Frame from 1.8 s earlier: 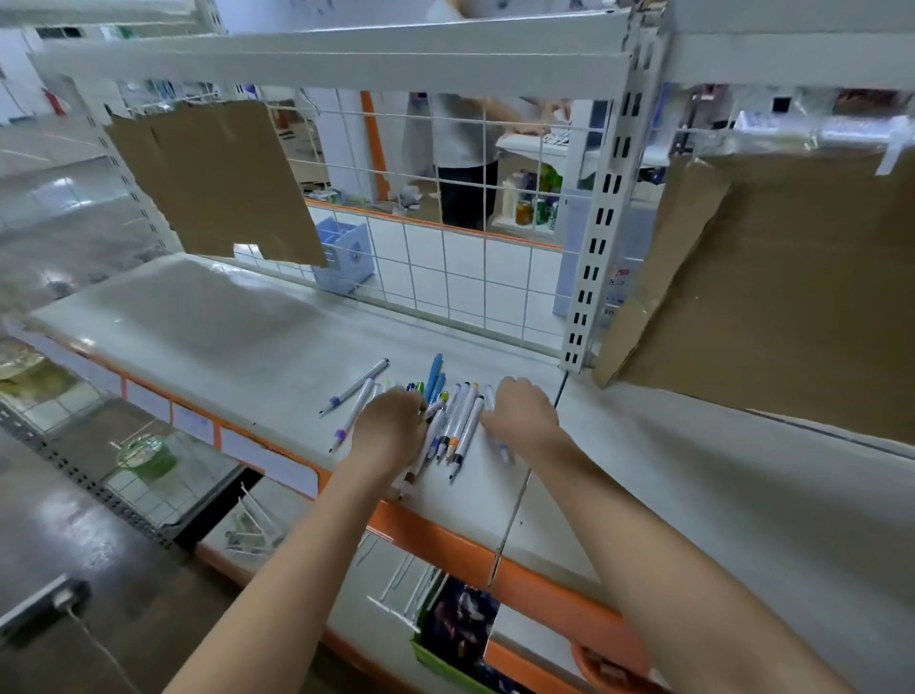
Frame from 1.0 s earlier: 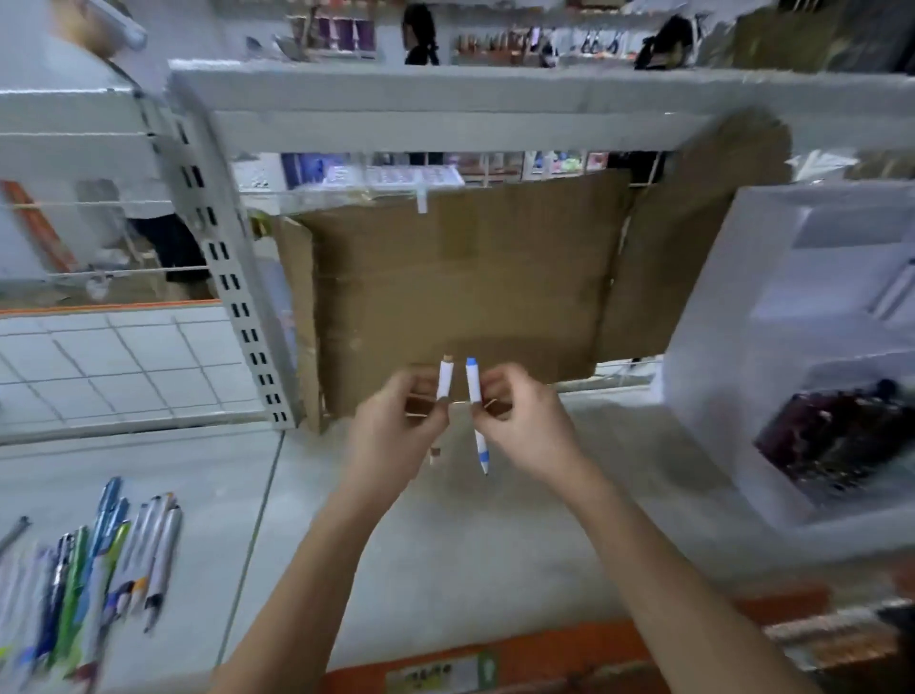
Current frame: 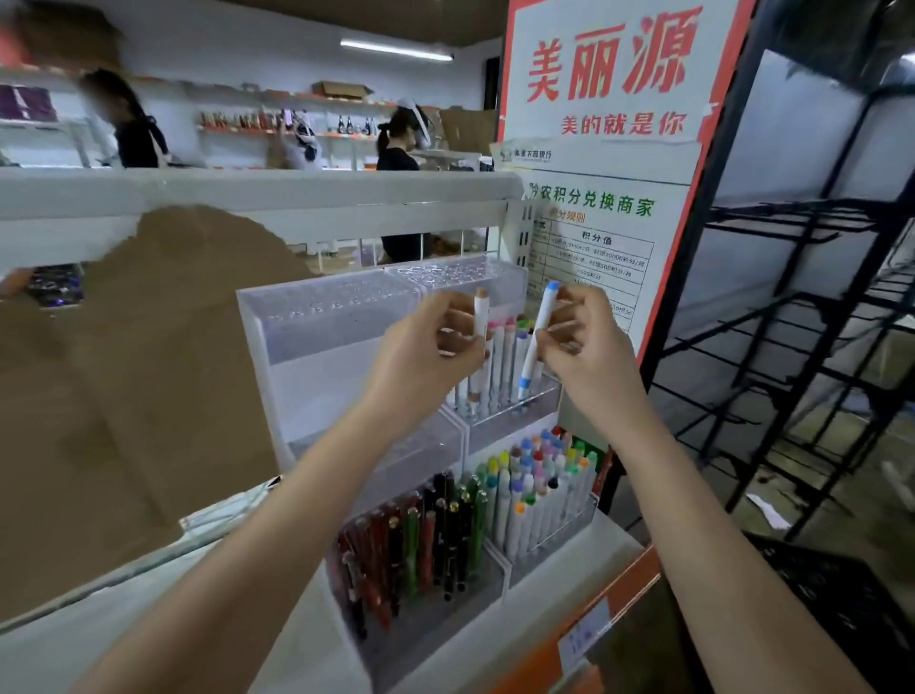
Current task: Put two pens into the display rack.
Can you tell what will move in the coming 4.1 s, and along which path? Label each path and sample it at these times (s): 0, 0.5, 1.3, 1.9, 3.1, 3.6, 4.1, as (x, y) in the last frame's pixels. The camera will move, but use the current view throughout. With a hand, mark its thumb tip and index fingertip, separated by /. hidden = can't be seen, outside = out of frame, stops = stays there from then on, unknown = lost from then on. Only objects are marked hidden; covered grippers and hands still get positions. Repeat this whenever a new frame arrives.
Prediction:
white marker with tan cap: (479, 348) (511, 312) (528, 328) (527, 338) (514, 369) hidden hidden
white marker with blue cap: (538, 339) (526, 321) (518, 365) (518, 365) (518, 365) hidden hidden
left hand: (483, 341)/(481, 315) (507, 312)/(507, 289) (517, 327)/(522, 308) (492, 382)/(479, 393) (253, 443)/(230, 477) outside unknown
right hand: (530, 331)/(546, 292) (517, 320)/(524, 271) (530, 310)/(524, 291) (516, 315)/(517, 294) (298, 413)/(293, 409) outside outside

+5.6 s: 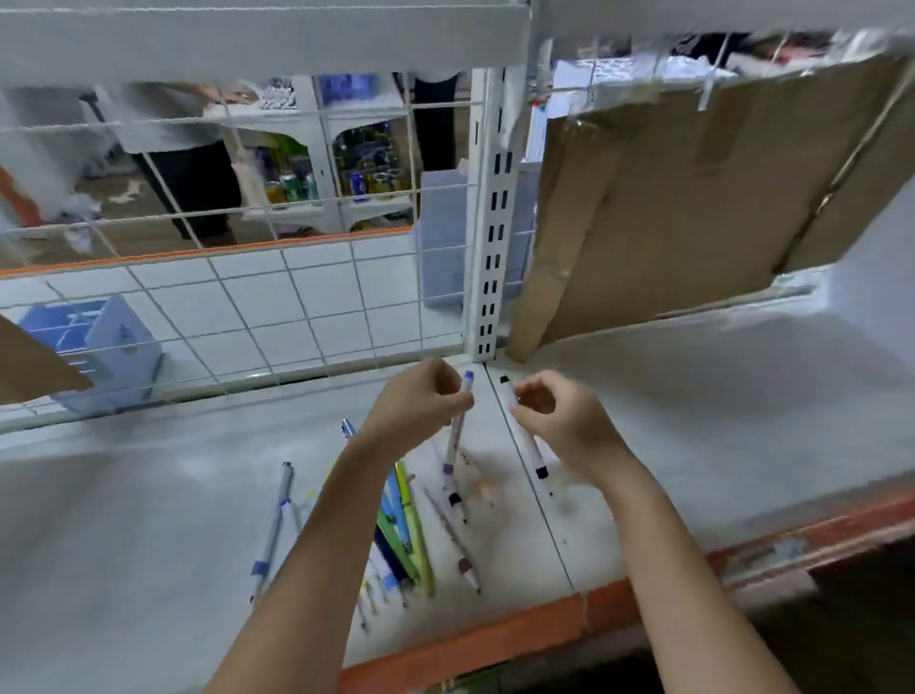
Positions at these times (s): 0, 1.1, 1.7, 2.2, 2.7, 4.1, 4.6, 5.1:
left hand: (473, 395)/(462, 393) outside outside outside outside outside outside outside
right hand: (507, 397)/(511, 396) outside outside outside outside outside outside outside

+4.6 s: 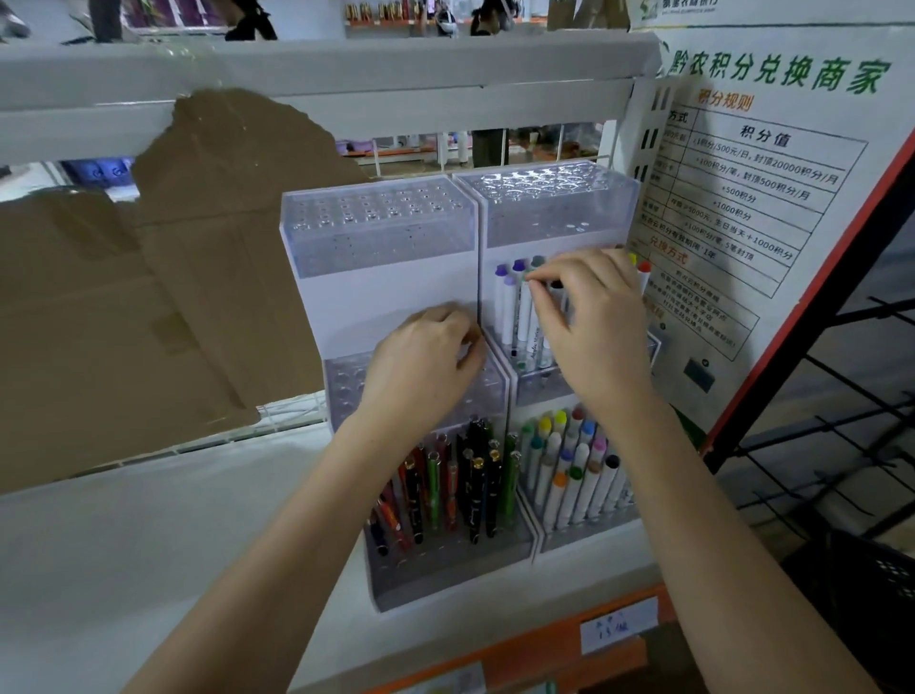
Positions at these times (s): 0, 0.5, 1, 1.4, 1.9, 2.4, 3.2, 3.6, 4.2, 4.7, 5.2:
white marker with black cap: hidden hidden outside outside outside outside outside (219, 661) (479, 287) (495, 263) (601, 298)
white marker with orange cap: hidden outside outside outside outside outside outside outside (546, 289) (524, 321) (539, 317)
left hand: (476, 330)/(468, 331) (276, 338)/(258, 353) outside outside outside outside outside (254, 603)/(209, 601) (487, 258)/(484, 237) (490, 242)/(490, 223) (595, 285)/(602, 257)
right hand: (534, 276)/(535, 272) (321, 311)/(316, 309) outside outside outside outside outside outside (563, 257)/(578, 227) (514, 279)/(525, 273) (595, 252)/(596, 229)

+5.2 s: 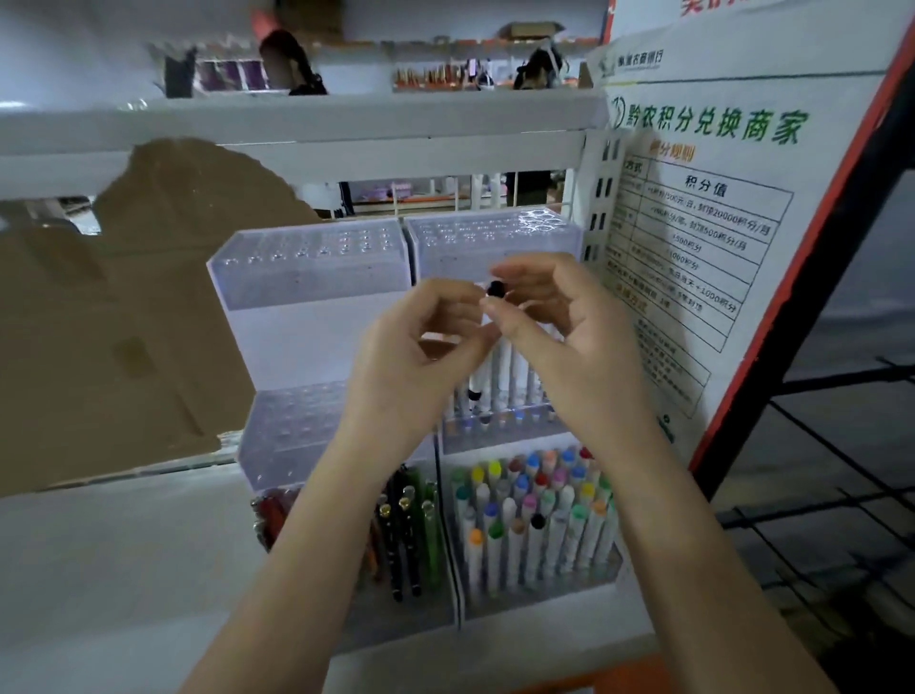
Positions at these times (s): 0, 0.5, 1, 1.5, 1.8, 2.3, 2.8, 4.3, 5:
white marker with black cap: (485, 343) (627, 322) (591, 362) (589, 371) (592, 379) stops
left hand: (498, 330)/(496, 302) (530, 381)/(531, 368) (516, 409)/(520, 399) (514, 411)/(517, 403) (459, 363)/(451, 372) outside outside outside outside
right hand: (484, 296)/(485, 273) (638, 257)/(641, 245) (577, 313)/(586, 299) (580, 323)/(588, 325) (549, 297)/(556, 300) outside outside outside outside

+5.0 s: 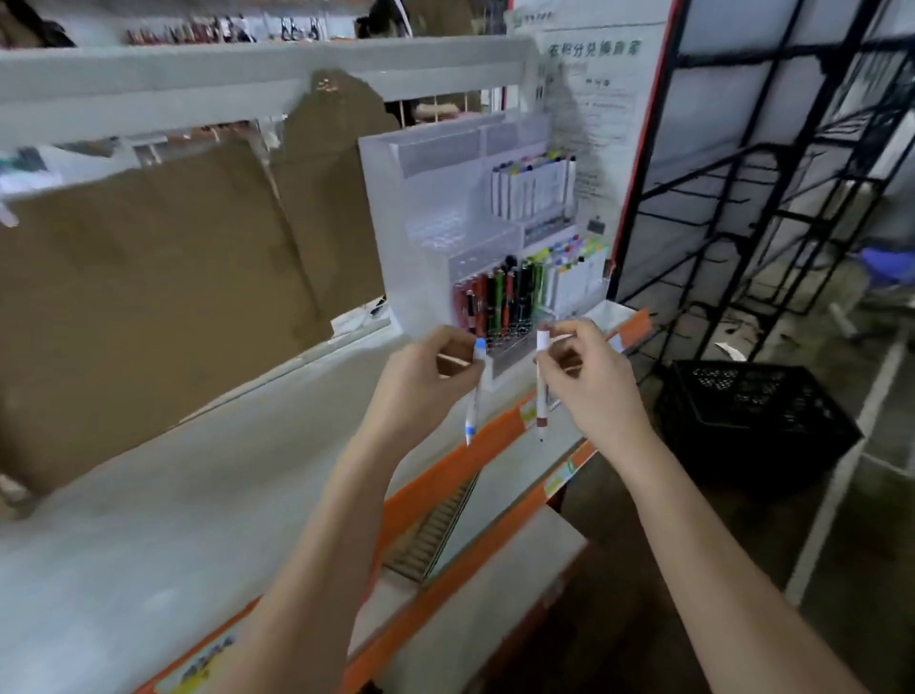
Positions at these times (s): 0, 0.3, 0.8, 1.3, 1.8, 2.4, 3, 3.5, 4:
white marker with light blue cap: (475, 389) (565, 282) (603, 190) (580, 174) (580, 173) (575, 175) (574, 178) (578, 167) (576, 143)
white marker with reddish-brown cap: (542, 381) (601, 289) (631, 193) (605, 144) (575, 166) (578, 164) (574, 181) (593, 181) (593, 181)
left hand: (481, 361)/(486, 350) (571, 259)/(575, 248) (603, 172)/(611, 157) (574, 158)/(577, 145) (572, 159)/(578, 145) (567, 157)/(570, 145) (569, 160)/(565, 149) (569, 150)/(575, 136) (548, 197)/(546, 193)
right hand: (534, 348)/(541, 328) (601, 264)/(612, 236) (632, 177)/(639, 151) (602, 136)/(614, 113) (572, 149)/(569, 136) (565, 135)/(571, 135) (562, 150)/(564, 149) (575, 160)/(572, 146) (573, 140)/(576, 103)

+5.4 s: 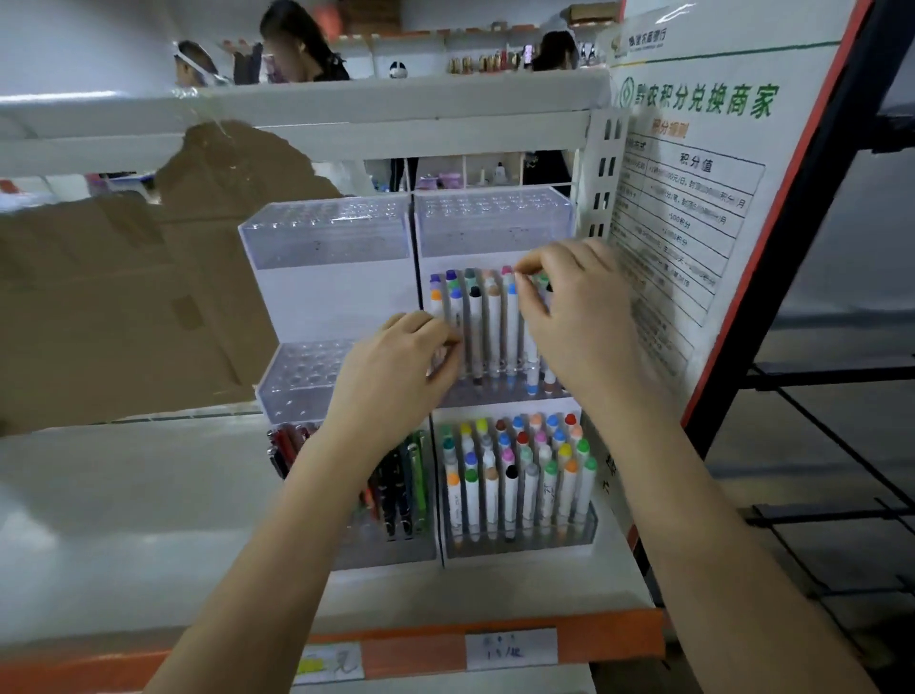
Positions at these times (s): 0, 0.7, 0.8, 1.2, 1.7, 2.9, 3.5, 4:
left hand: (453, 345)/(453, 344) outside outside outside outside outside outside outside
right hand: (520, 273)/(525, 276) outside outside outside outside outside outside outside

